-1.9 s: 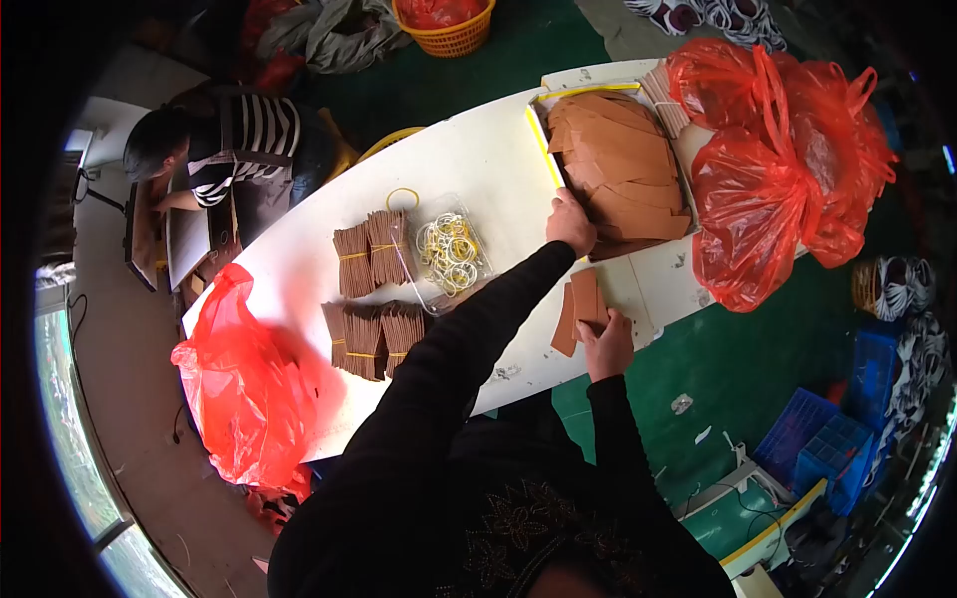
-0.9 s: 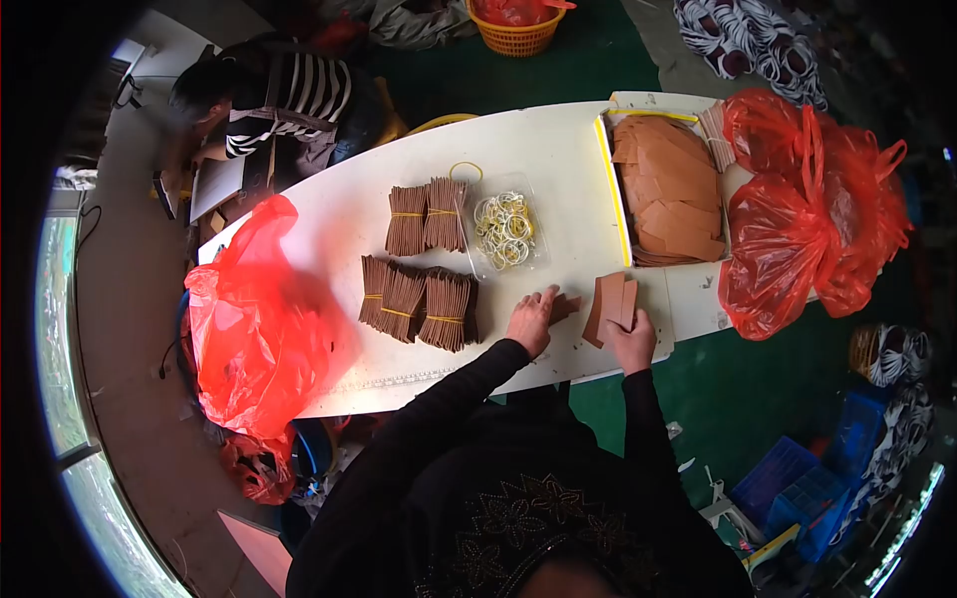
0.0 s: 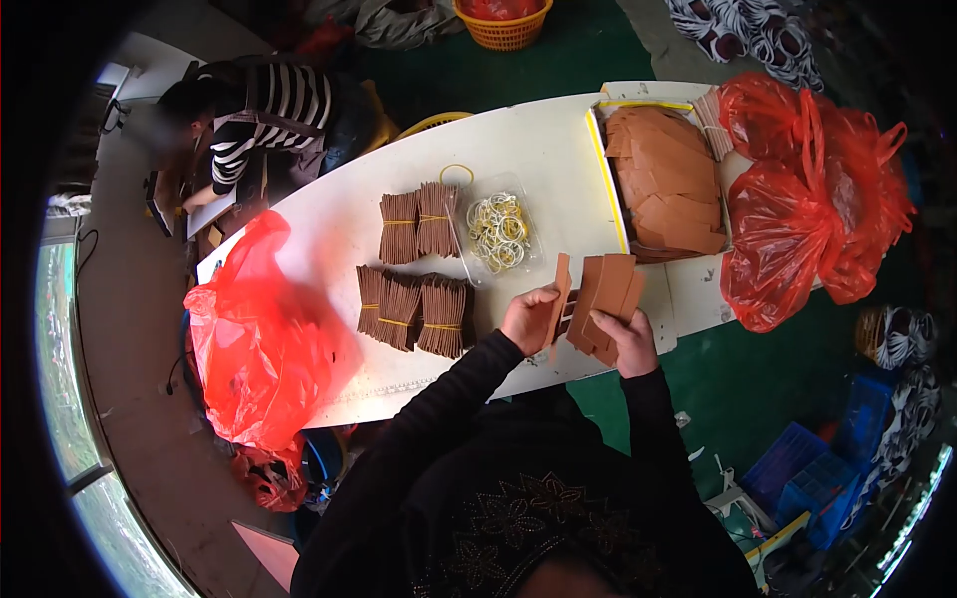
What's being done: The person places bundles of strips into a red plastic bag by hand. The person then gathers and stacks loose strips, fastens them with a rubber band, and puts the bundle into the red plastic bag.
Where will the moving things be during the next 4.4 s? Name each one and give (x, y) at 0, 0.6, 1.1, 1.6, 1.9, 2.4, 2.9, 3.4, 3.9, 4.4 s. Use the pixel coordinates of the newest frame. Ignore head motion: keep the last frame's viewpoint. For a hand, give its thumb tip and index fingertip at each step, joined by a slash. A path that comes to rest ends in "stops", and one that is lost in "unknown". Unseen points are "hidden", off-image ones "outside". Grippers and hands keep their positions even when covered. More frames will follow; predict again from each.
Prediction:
red plastic bag: (262, 341) (262, 341) (262, 341) (258, 365) (250, 371) (255, 367) stops
banded bundle of brown strips: (368, 299) (368, 299) (368, 299) (368, 299) (368, 299) (368, 299) (368, 299) (373, 285) (234, 401) (237, 421)
banded bundle of brown strips: (398, 311) (398, 311) (398, 311) (398, 311) (398, 311) (397, 312) (375, 308) (391, 258) (239, 353) (246, 335)
small stack of brown strips: (610, 303) (688, 297) (675, 277) stops
left hand: (559, 295)/(573, 289) (640, 306)/(633, 282) (338, 346)/(320, 328) (272, 404)/(271, 400) (273, 402)/(269, 395) (248, 405)/(227, 392) (370, 357)/(341, 325) (376, 309)/(339, 281) (223, 412)/(220, 394) (240, 430)/(227, 427)
right hand: (603, 316)/(600, 303) (671, 298)/(666, 295) (695, 266)/(728, 271) (407, 354)/(364, 313) (412, 348)/(366, 307) (406, 336)/(361, 316) (389, 316)/(347, 293) (382, 302)/(375, 255) (224, 399)/(217, 375) (226, 358)/(226, 343)

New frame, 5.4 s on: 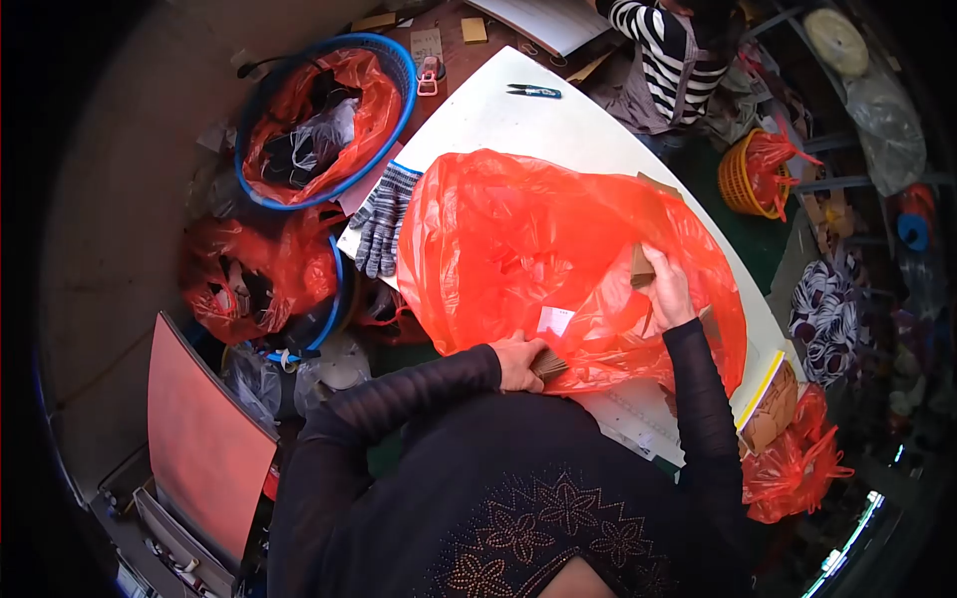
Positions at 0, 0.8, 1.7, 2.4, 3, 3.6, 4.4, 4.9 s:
red plastic bag: (561, 269) (549, 256) (533, 256) stops
banded bundle of brown strips: (547, 363) (529, 267) (539, 292) stops
banded bundle of brown strips: (643, 269) (559, 289) (562, 299) stops
banded bundle of brown strips: (698, 380) (698, 380) (713, 382) (707, 381) (698, 385) (622, 394) (529, 401) (476, 276)
banded bundle of brown strips: (687, 407) (687, 407) (717, 420) (693, 406) (684, 411) (682, 414) (706, 435) (557, 341)
left hand: (531, 388)/(543, 346) (531, 293)/(510, 246) (688, 390)/(699, 353) (677, 386)/(688, 345) (666, 393)/(667, 351) (557, 377)/(559, 295) (496, 349)/(514, 307) (473, 257)/(453, 234)
right hand: (652, 247)/(642, 238) (554, 322)/(585, 285) (714, 426)/(730, 420) (688, 411)/(710, 411) (677, 414)/(703, 413) (678, 411)/(703, 408) (707, 442)/(707, 430) (578, 351)/(555, 321)

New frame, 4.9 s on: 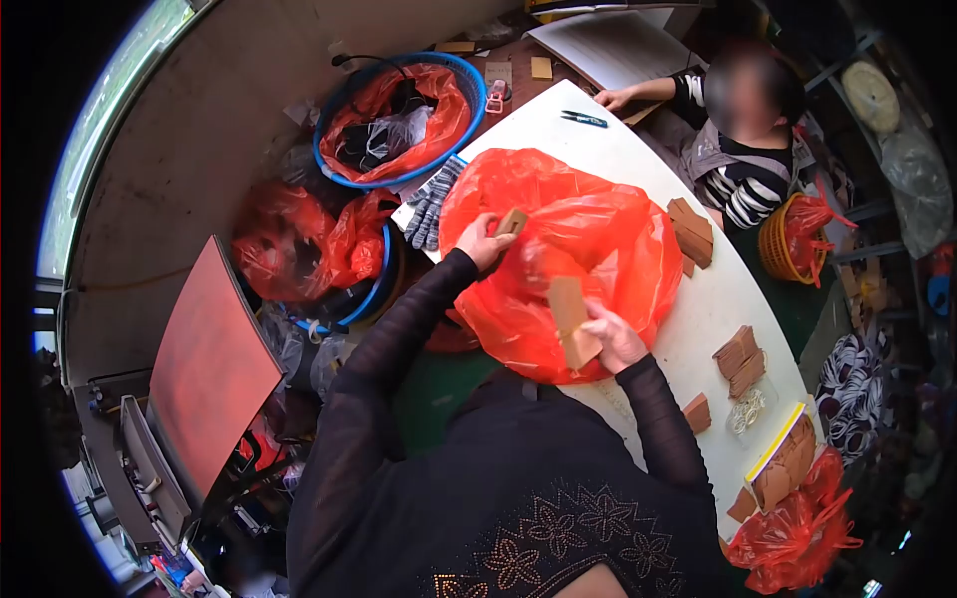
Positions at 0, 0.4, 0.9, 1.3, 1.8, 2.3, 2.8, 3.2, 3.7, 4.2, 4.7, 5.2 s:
red plastic bag: (561, 262) (561, 262) (561, 262) (583, 257) (584, 263) (608, 282) (587, 273) (587, 273) (576, 286) (584, 291) (591, 280) (591, 280)
banded bundle of brown strips: (507, 232) (496, 239) (504, 239) (636, 267) (507, 235) (638, 272) (526, 237) (567, 269) stops
banded bundle of brown strips: (573, 321) (640, 323) (570, 290) (600, 382) (592, 308) (721, 410) (714, 399) (740, 422) (634, 352) (621, 363) (623, 320) (623, 320)
left hand: (509, 238)/(496, 220) (510, 240)/(488, 213) (508, 243)/(492, 199) (640, 274)/(636, 225) (536, 225)/(506, 195) (645, 283)/(651, 249) (529, 249)/(520, 209) (644, 345)/(642, 301) (618, 444)/(647, 418) (614, 451)/(651, 436) (632, 403)/(645, 391) (661, 378)/(672, 368)
right hand: (590, 327)/(573, 302) (657, 344)/(628, 293) (574, 305)/(574, 264) (612, 399)/(606, 350) (598, 325)/(613, 267) (716, 438)/(729, 380) (712, 420)/(728, 374) (741, 434)/(770, 395) (639, 346)/(630, 344) (626, 351)/(634, 333) (700, 389)/(721, 372) (712, 417)/(731, 425)

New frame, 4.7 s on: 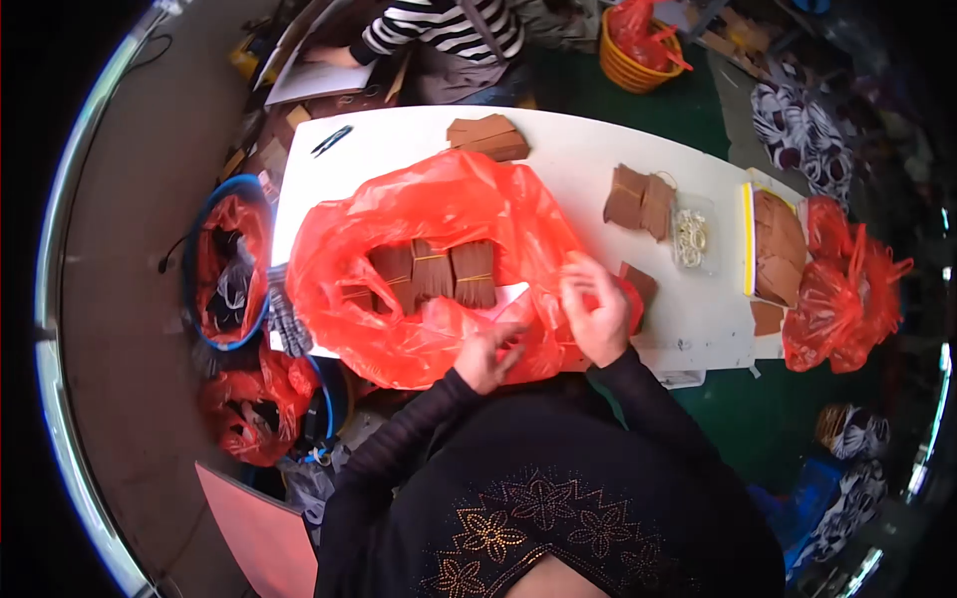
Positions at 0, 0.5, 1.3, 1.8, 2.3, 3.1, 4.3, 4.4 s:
banded bundle of brown strips: (639, 287) (655, 291) (372, 284) (375, 284) (375, 284) (375, 284) hidden hidden
banded bundle of brown strips: (625, 197) (625, 197) (625, 197) (625, 197) (630, 193) (622, 208) (361, 279) (366, 272)
banded bundle of brown strips: (656, 206) (656, 206) (656, 206) (658, 204) (652, 204) (671, 202) (433, 267) (436, 267)
left hand: (521, 350)/(527, 328) (520, 311)/(524, 293) (344, 300)/(309, 278) (484, 283)/(481, 246) (633, 204)/(605, 173) (625, 228)/(589, 180) (403, 274)/(381, 242) (413, 272)/(391, 239)
right hand: (567, 291)/(575, 257) (644, 280)/(676, 268) (362, 285)/(390, 250) (634, 202)/(664, 196) (641, 212)/(669, 208) (679, 218)/(665, 193) (472, 289)/(458, 255) (467, 285)/(454, 252)

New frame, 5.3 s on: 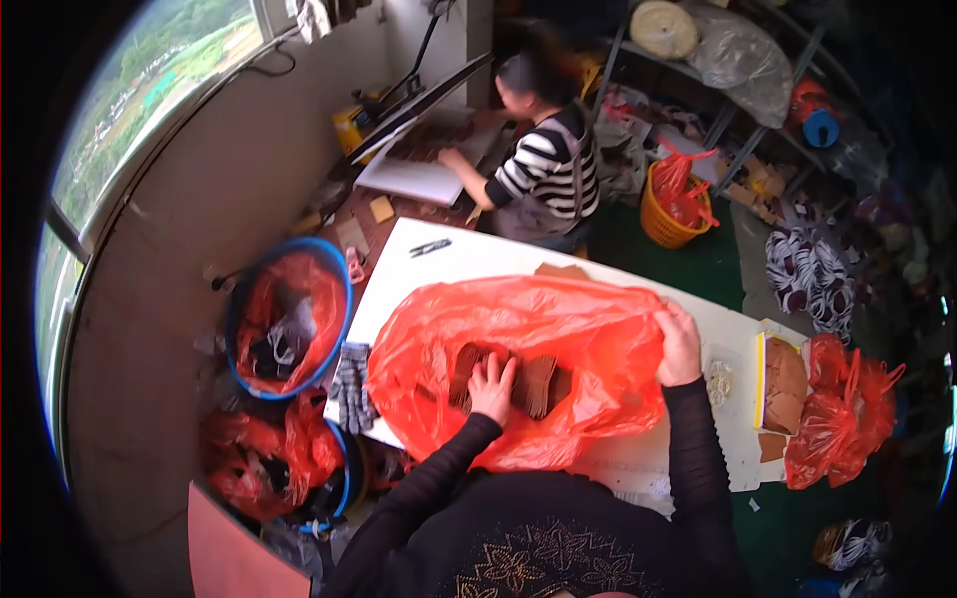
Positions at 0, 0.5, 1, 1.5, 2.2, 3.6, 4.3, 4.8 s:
red plastic bag: (520, 366) (529, 368) (508, 373) (509, 379) (680, 397) (820, 355) (798, 362) (791, 367)
banded bundle of brown strips: (471, 375) (493, 387) hidden hidden hidden hidden hidden hidden
clear tray of rubber bands: (718, 381) (718, 381) (718, 381) (718, 381) (713, 406) (742, 463) stops
pile of loose brown strips: (562, 274) (562, 274) (562, 274) (562, 274) (562, 274) (562, 274) (562, 274) (559, 295)
left hand: (505, 386)/(508, 359) (483, 388)/(463, 353) (467, 386)/(460, 358) (501, 400)/(500, 398) (707, 351)/(704, 345) (804, 376)/(803, 371) (590, 493)/(590, 490) (535, 454)/(537, 446)
right hand: (657, 314)/(646, 298) (677, 325)/(673, 305) (573, 404)/(580, 381) (669, 409)/(683, 397) (715, 431)/(716, 429) (757, 472)/(757, 465) (731, 442)/(728, 440) (589, 333)/(595, 285)

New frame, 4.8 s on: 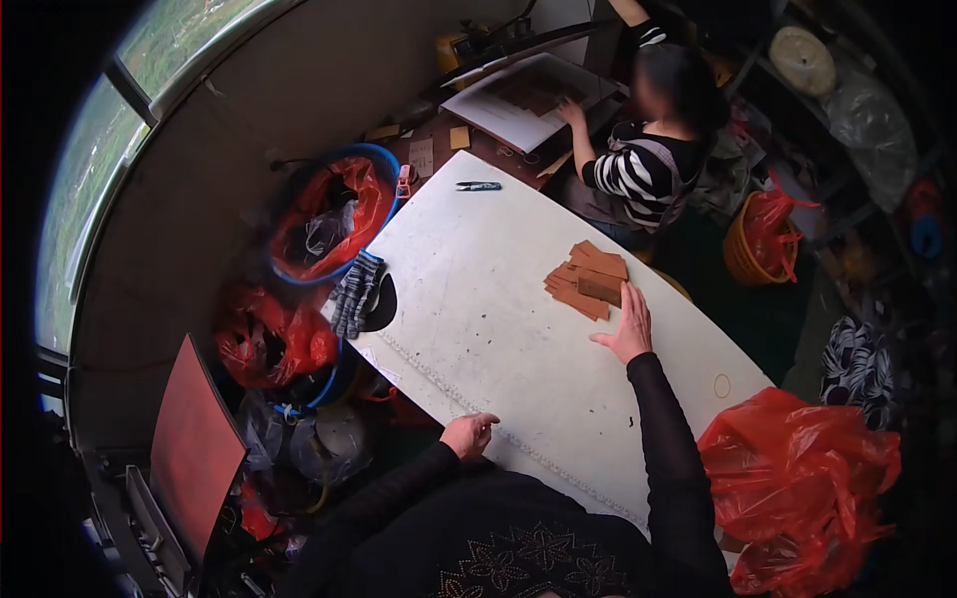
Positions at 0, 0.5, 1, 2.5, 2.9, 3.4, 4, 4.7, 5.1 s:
pile of loose brown strips: (588, 280) (570, 296) (508, 390) (500, 412) (512, 444) (512, 444) (512, 444) (512, 444) (513, 405)
brown strip: hidden hidden hidden hidden (513, 421) (493, 398) (490, 403) (487, 458) (451, 432)
brown strip: hidden hidden hidden hidden (533, 414) (653, 349) (530, 391) (492, 446) (456, 425)
left hand: (487, 430)/(493, 422) (463, 392)/(474, 384) (492, 414)/(497, 396) (489, 428)/(494, 414) (531, 446)/(533, 422) (501, 406)/(510, 396) (499, 416)/(502, 384) (482, 442)/(493, 429) (462, 432)/(464, 421)
right hand: (598, 332)/(624, 284) (569, 314)/(582, 265) (514, 410)/(540, 370) (530, 415)/(543, 411) (526, 425)/(529, 415) (669, 354)/(671, 344) (555, 407)/(559, 398) (495, 440)/(493, 424) (515, 426)/(521, 414)

